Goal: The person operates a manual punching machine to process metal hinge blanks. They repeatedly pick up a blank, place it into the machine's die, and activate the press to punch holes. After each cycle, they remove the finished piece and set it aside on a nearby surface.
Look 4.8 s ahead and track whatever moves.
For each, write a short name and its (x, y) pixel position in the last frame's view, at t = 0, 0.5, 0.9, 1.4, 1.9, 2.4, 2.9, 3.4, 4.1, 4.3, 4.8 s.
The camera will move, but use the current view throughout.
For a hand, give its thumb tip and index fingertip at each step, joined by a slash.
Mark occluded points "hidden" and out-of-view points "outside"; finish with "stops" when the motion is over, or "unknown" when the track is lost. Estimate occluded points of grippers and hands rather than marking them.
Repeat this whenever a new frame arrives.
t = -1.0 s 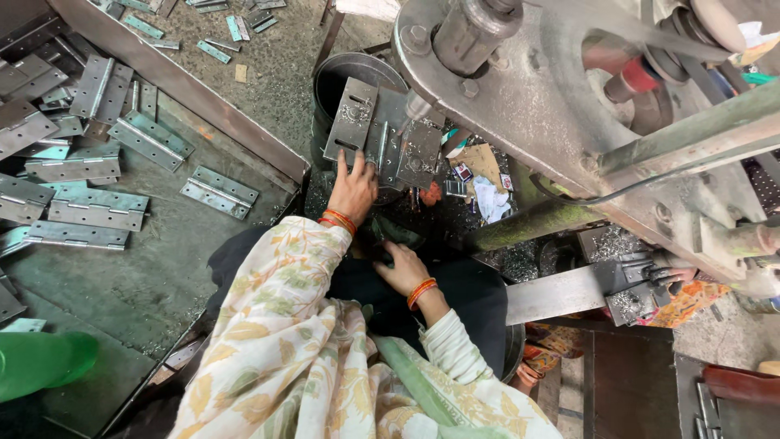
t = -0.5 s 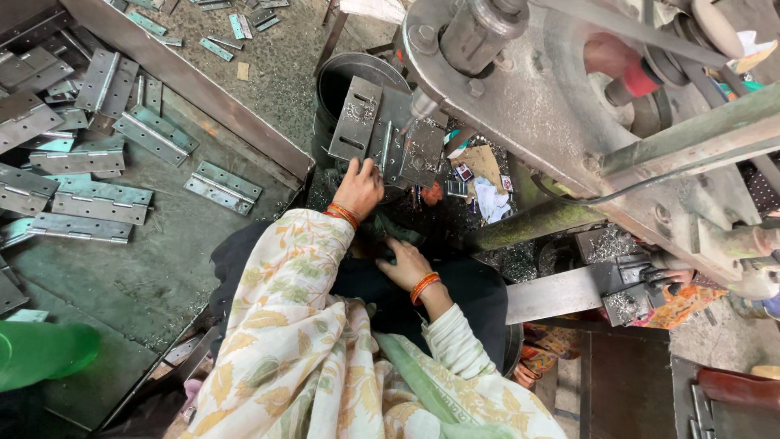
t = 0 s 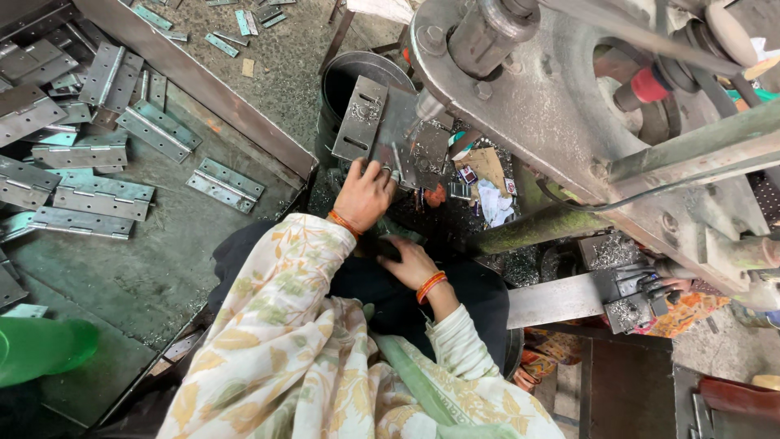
steel butt hinge: (394, 159) (422, 174) (391, 167) (384, 149) (383, 151) (380, 142) (384, 142) (384, 143) (383, 142) hidden hidden
bent metal machine lever handle: (383, 245) (396, 255) (396, 255) (380, 229) (375, 250) (375, 254) (379, 232) (374, 255) (374, 260) (377, 246) (382, 230)
left hand: (386, 189)/(385, 178) (399, 154)/(396, 145) (379, 176)/(376, 149) (368, 189)/(373, 165) (370, 190)/(367, 171) (366, 170)/(367, 161) (371, 164)/(372, 154) (375, 174)/(372, 158) (371, 157)/(376, 138) (353, 147)/(351, 124) (238, 205)/(242, 173)
right hand: (380, 258)/(385, 235) (431, 193)/(437, 186) (397, 207)/(398, 183) (376, 264)/(385, 233) (368, 293)/(373, 262) (367, 292)/(375, 261) (370, 276)/(380, 249) (364, 296)/(372, 263) (362, 298)/(372, 268) (370, 290)/(379, 259) (373, 266)/(381, 244)

